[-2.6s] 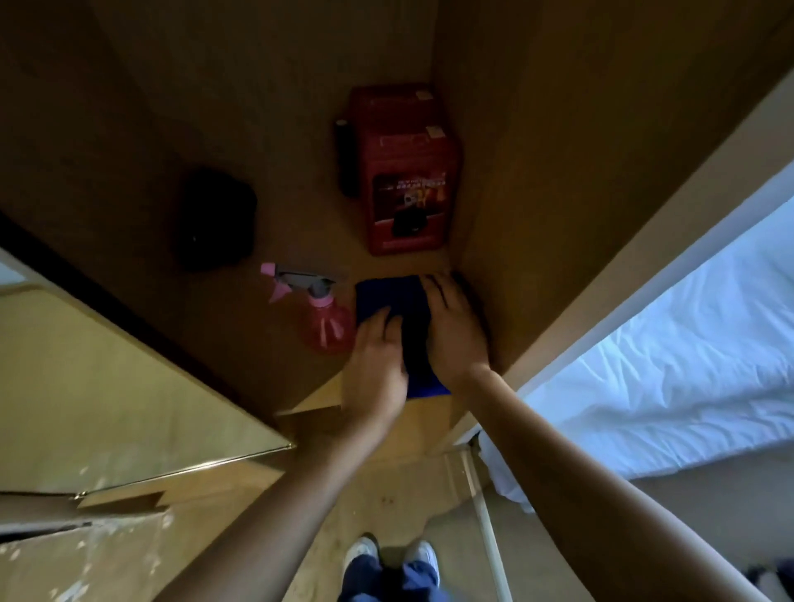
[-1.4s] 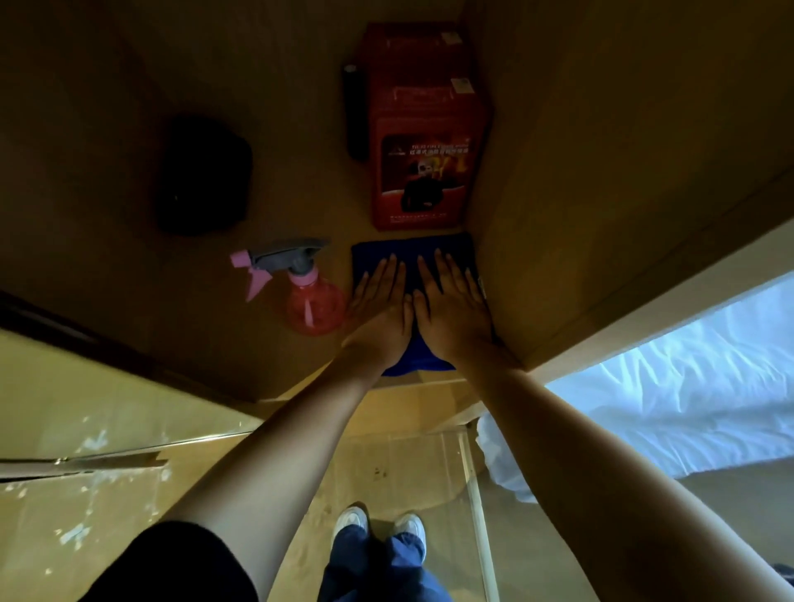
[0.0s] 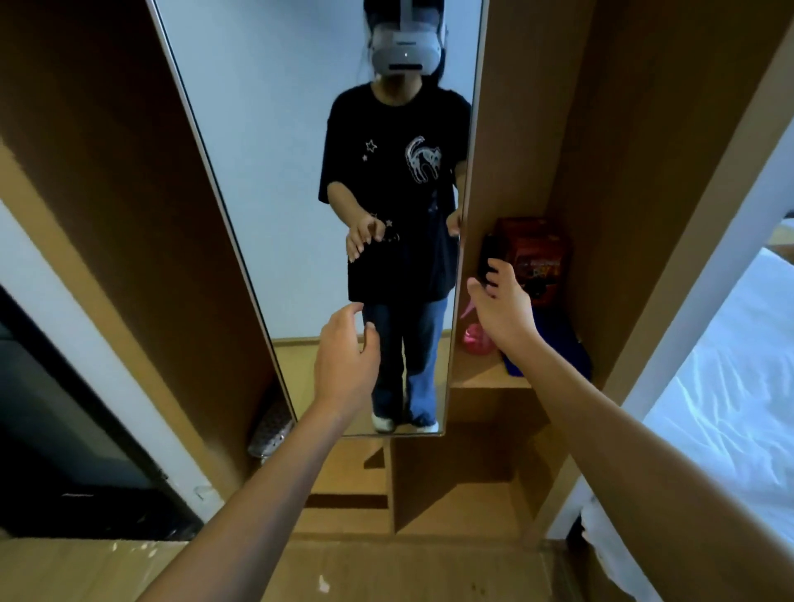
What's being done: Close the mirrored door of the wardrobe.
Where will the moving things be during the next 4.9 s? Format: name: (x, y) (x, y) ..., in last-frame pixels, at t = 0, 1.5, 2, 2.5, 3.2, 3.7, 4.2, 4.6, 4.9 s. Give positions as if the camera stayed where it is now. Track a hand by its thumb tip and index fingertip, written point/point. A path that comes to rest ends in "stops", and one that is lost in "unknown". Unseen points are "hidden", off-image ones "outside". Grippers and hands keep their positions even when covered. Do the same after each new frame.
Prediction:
mirrored wardrobe door: (347, 211) (351, 197) (327, 217) (322, 217) (339, 219) (346, 216) (348, 219) (402, 351) (402, 351)
left hand: (371, 318)/(360, 298) (437, 354)/(403, 308) unknown
right hand: (472, 275)/(491, 255) (406, 284)/(416, 264) (328, 297)/(343, 275) (293, 275)/(310, 213) (284, 209)/(296, 148) (300, 195)/(308, 138) (306, 192)/(311, 139) (329, 223)/(333, 172) (447, 291)/(458, 251)

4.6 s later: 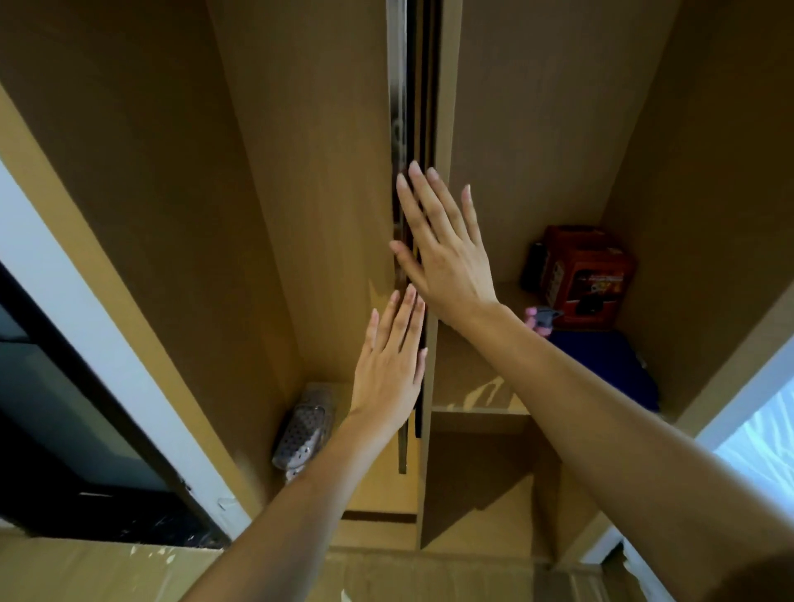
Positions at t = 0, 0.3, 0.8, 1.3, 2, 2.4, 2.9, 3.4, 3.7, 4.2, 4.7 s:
blue cloth: (604, 365) (604, 365) (604, 365) (604, 365) (593, 357) (595, 355) (607, 342) (568, 344) (483, 361) (399, 246) outside
left hand: (425, 350)/(414, 299) (504, 401)/(498, 359) (606, 388)/(592, 357) (587, 359)/(576, 339) (590, 361)/(551, 345) (594, 338)/(578, 339) (619, 333)/(610, 316) (566, 330)/(565, 318) (478, 337)/(481, 317) (386, 174)/(380, 182) outside
right hand: (396, 236)/(407, 176) (528, 315)/(543, 269) (627, 357)/(638, 331) (599, 349)/(601, 330) (602, 358)/(596, 342) (608, 357)/(597, 342) (627, 313)/(619, 299) (594, 292)/(603, 270) (504, 298)/(538, 261) (395, 191)/(442, 121) outside

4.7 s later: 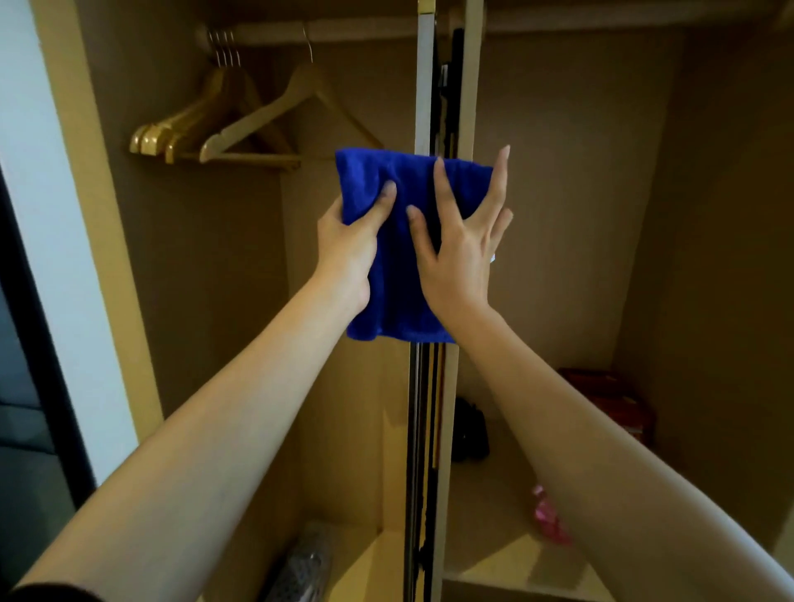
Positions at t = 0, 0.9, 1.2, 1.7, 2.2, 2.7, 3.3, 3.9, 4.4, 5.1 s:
blue cloth: (407, 245) (394, 462) (394, 519) (397, 458) (399, 230) (417, 164) (430, 361) (593, 470) (666, 568) (643, 534)
left hand: (398, 183)/(389, 186) (399, 437)/(391, 432) (398, 495)/(393, 489) (402, 433)/(395, 423) (412, 169)/(397, 171) (436, 74)/(401, 98) (450, 304)/(437, 301) (609, 393)/(581, 387) (646, 505)/(617, 495) (619, 481)/(608, 499)
right hand: (416, 204)/(441, 159) (402, 446)/(425, 410) (401, 507)/(420, 471) (402, 441)/(426, 406) (413, 183)/(443, 133) (432, 102)/(464, 43) (447, 317)/(486, 268) (630, 400)/(645, 373) (707, 521)/(704, 481) (672, 491)/(665, 467)

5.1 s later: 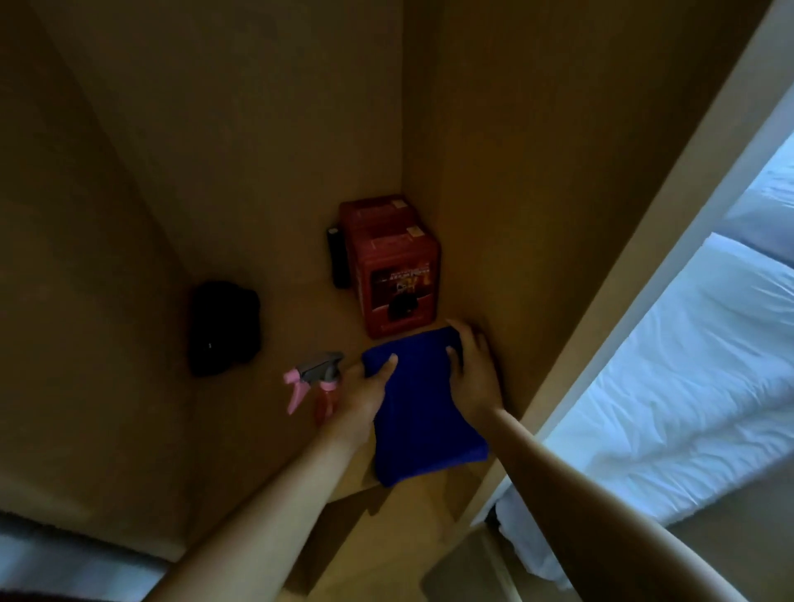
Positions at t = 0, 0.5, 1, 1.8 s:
left hand: (396, 351)/(388, 371) (402, 391)/(405, 346) (408, 398)/(397, 377) (391, 439)/(378, 410)
right hand: (452, 343)/(447, 315) (430, 375)/(422, 342) (417, 375)/(412, 349) (407, 400)/(408, 368)

